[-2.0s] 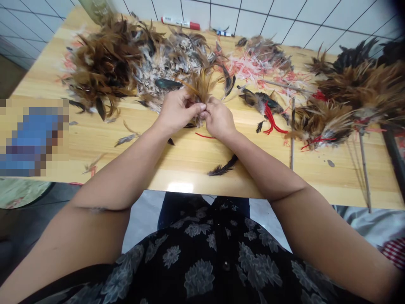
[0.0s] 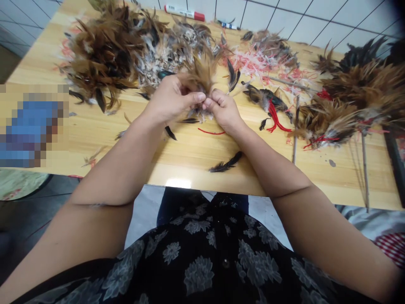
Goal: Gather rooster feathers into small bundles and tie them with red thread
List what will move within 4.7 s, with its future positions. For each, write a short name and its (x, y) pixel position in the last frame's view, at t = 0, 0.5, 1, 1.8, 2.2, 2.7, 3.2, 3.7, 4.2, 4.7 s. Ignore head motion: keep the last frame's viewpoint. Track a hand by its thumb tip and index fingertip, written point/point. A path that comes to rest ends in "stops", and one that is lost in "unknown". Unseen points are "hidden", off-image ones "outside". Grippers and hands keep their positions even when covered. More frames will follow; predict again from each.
bundle of brown rooster feathers: (201, 76) (221, 71) (210, 75) (219, 69) (219, 69) (214, 71) (216, 69) (217, 69) (215, 70) (211, 75)
grey-brown pointed feather: hidden (197, 106) (197, 106) (197, 106) (195, 104) (191, 101) (187, 97) (196, 104) (200, 106) (204, 127)
left hand: (216, 87)/(194, 90) (189, 118)/(184, 114) (203, 97)/(194, 94) (192, 106)/(192, 104) (195, 112)/(199, 116) (201, 104)/(190, 99) (192, 102)/(187, 99) (197, 105)/(190, 102) (196, 102)/(198, 101) (210, 104)/(203, 98)
right hand: (191, 93)/(201, 109) (214, 82)/(214, 102) (197, 85)/(207, 104) (206, 80)/(207, 100) (206, 81)/(208, 101) (201, 85)/(208, 103) (203, 83)/(209, 102) (205, 83)/(209, 102) (203, 83)/(210, 101) (196, 89)/(208, 104)

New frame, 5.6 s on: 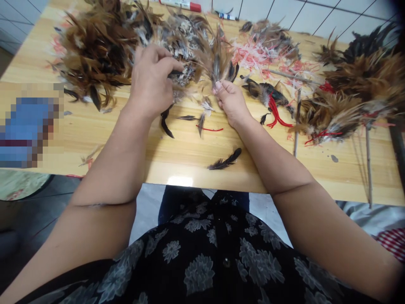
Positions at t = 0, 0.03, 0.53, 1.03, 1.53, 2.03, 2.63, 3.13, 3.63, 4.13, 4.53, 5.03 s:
bundle of brown rooster feathers: (216, 61) (216, 61) (217, 59) (212, 66) (204, 71) (204, 70) (209, 69) (221, 60) (217, 63) (209, 71) (218, 61) (207, 70)
brown feather with white fluff: (206, 105) (206, 105) (206, 105) hidden hidden hidden hidden (206, 108) (203, 91) (198, 79) hidden hidden
left hand: (176, 79)/(184, 73) (175, 77)/(182, 69) (191, 91)/(192, 93) (203, 97)/(208, 99) (207, 97)/(209, 97) (204, 95)/(207, 99) (206, 90)/(206, 74) (208, 106)/(210, 106) (207, 100)/(196, 98) (200, 93)/(194, 93) (197, 83)/(186, 75) (204, 94)/(199, 99)
right hand: (205, 72)/(209, 94) (205, 72)/(210, 93) (208, 65)/(214, 90) (200, 75)/(209, 97) (187, 84)/(207, 102) (186, 86)/(206, 102) (186, 86)/(204, 101) (208, 73)/(213, 87) (204, 72)/(208, 95) (192, 91)/(205, 102) (203, 72)/(210, 94) (188, 90)/(205, 103)

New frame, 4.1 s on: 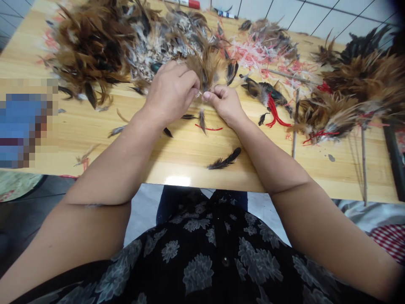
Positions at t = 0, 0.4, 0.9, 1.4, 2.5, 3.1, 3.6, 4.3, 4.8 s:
bundle of brown rooster feathers: (208, 69) (218, 60) (206, 69) (205, 72) (187, 64) (183, 57) (186, 60) (194, 63) (199, 68)
left hand: (199, 92)/(193, 91) (197, 81)/(185, 73) (203, 93)/(198, 97) (216, 86)/(197, 97) (204, 72)/(192, 81) (199, 72)/(190, 83) (198, 74)/(194, 85) (212, 83)/(195, 88) (212, 83)/(192, 87)
right hand: (191, 90)/(204, 101) (203, 71)/(209, 93) (187, 88)/(204, 102) (183, 98)/(199, 109) (177, 90)/(200, 101) (182, 83)/(202, 99) (185, 84)/(202, 98) (183, 84)/(202, 97) (180, 94)/(200, 102)

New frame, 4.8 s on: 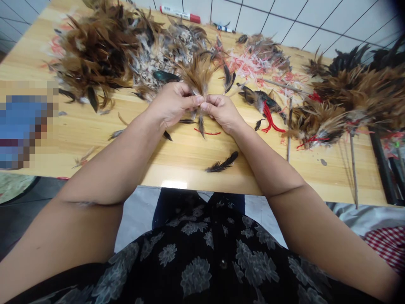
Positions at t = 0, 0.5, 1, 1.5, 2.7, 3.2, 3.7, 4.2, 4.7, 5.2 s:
bundle of brown rooster feathers: (199, 76) (193, 78) (180, 68) (184, 71) (184, 65) (170, 56) (178, 61) (173, 58) (191, 71) (189, 71)
slender brown feather: hidden hidden hidden hidden hidden (200, 94) (200, 97) (213, 71) (202, 84) hidden
left hand: (212, 91)/(192, 93) (211, 98)/(196, 94) (202, 81)/(189, 85) (207, 84)/(190, 88) (199, 85)/(193, 89) (187, 73)/(182, 81) (191, 82)/(188, 88) (194, 77)/(182, 84) (207, 93)/(193, 90) (204, 90)/(193, 94)
right hand: (180, 100)/(199, 107) (178, 95)/(199, 108) (180, 91)/(201, 103) (179, 95)/(202, 103) (182, 94)/(200, 105) (198, 84)/(205, 103) (188, 95)/(199, 102) (210, 73)/(211, 95) (200, 87)/(202, 97) (192, 97)/(197, 103)

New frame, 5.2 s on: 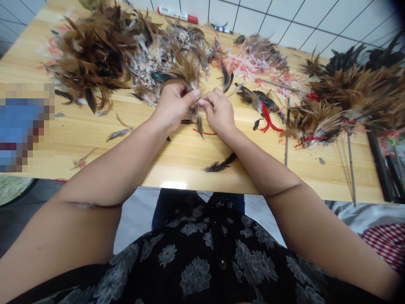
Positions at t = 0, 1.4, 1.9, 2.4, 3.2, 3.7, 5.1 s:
bundle of brown rooster feathers: (187, 71) (180, 67) (192, 75) (194, 75) (229, 84) (225, 88) (219, 91)
small downy tan feather: (192, 108) (192, 108) hidden hidden (194, 109) (204, 107) hidden
left hand: (202, 90)/(191, 94) (202, 81)/(186, 88) (212, 96)/(192, 96) (214, 99)/(197, 95) (194, 114)/(192, 113) (211, 102)/(200, 100) (227, 110)/(208, 103)
right hand: (190, 98)/(196, 103) (188, 93)/(193, 98) (178, 102)/(194, 103) (190, 97)/(198, 104) (218, 111)/(224, 109) (214, 103)/(221, 115) unknown

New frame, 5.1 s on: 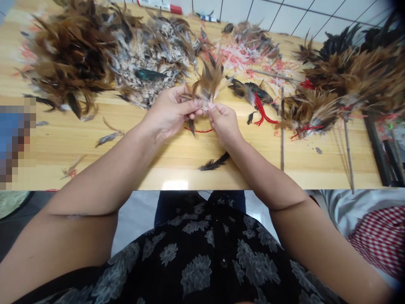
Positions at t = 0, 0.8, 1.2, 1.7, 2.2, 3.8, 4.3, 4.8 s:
bundle of brown rooster feathers: (208, 85) (206, 85) (202, 86) (221, 79) (219, 80) (207, 84) (215, 77) (213, 78)
grey-brown pointed feather: (192, 127) (192, 127) (192, 127) (192, 127) (195, 111) (189, 92) hidden hidden
small dark feather: hidden hidden hidden hidden hidden hidden (177, 119) (184, 104)
left hand: (217, 105)/(197, 99) (215, 102)/(194, 106) (215, 106)/(196, 111) (187, 119)/(191, 112) (198, 109)/(183, 105) (212, 105)/(197, 104) (166, 121)/(163, 121) (170, 112)/(169, 115)

